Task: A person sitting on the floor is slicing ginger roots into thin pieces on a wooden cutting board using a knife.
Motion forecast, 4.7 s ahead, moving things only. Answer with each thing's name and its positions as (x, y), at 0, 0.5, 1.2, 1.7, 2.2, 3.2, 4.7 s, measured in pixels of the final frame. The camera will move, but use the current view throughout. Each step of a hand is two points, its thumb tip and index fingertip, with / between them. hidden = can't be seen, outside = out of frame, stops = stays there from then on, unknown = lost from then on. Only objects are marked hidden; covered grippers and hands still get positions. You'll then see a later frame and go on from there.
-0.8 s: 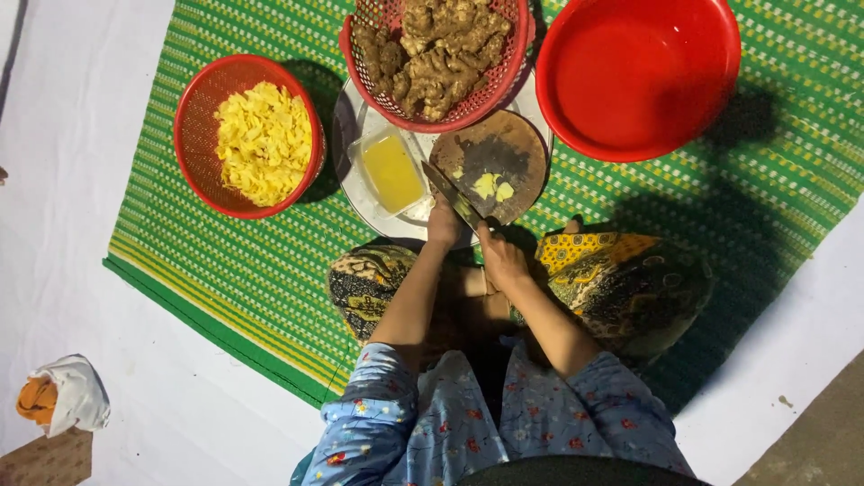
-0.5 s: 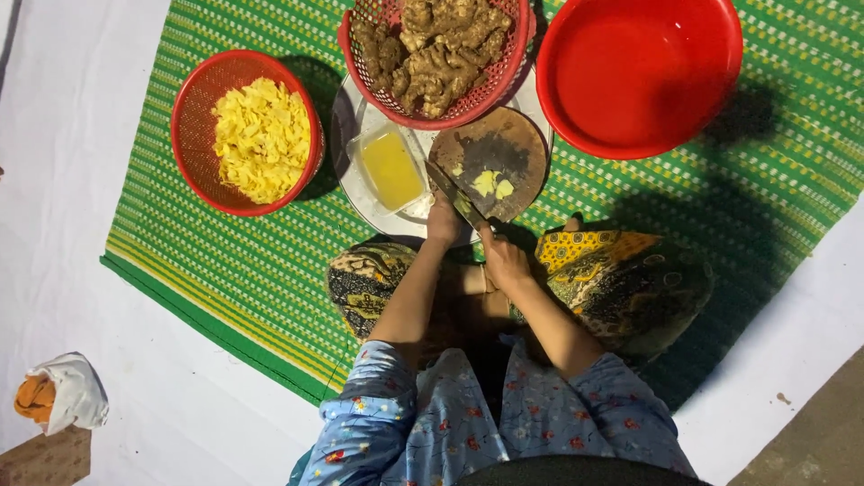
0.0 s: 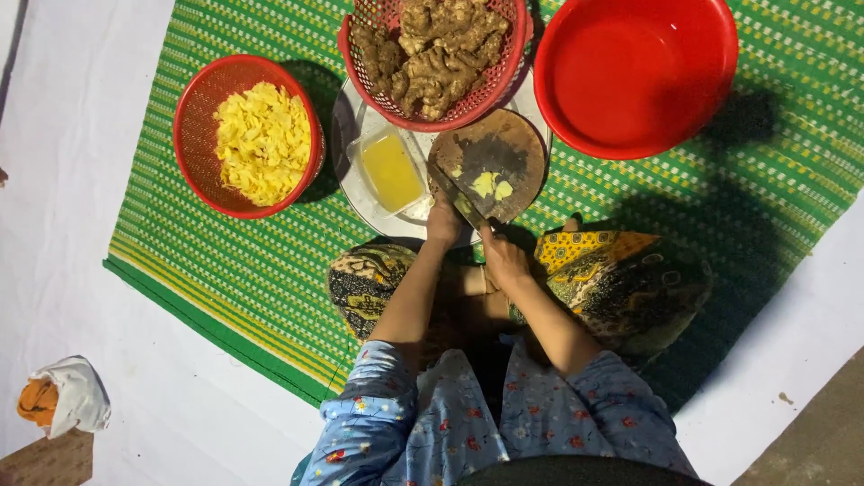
kitchen knife: (462, 203) (463, 208) (464, 214) (466, 214) (460, 205) (456, 202) (481, 193)
small ginger piece: (444, 193) (445, 194) (448, 195) (449, 195) (449, 196) (450, 196) (461, 206)
right hand: (496, 251)/(485, 232) (492, 264)/(486, 239) (494, 271)/(492, 242) (496, 269)/(493, 241) (493, 262)/(487, 239) (491, 251)/(480, 225) (517, 245)/(511, 229)

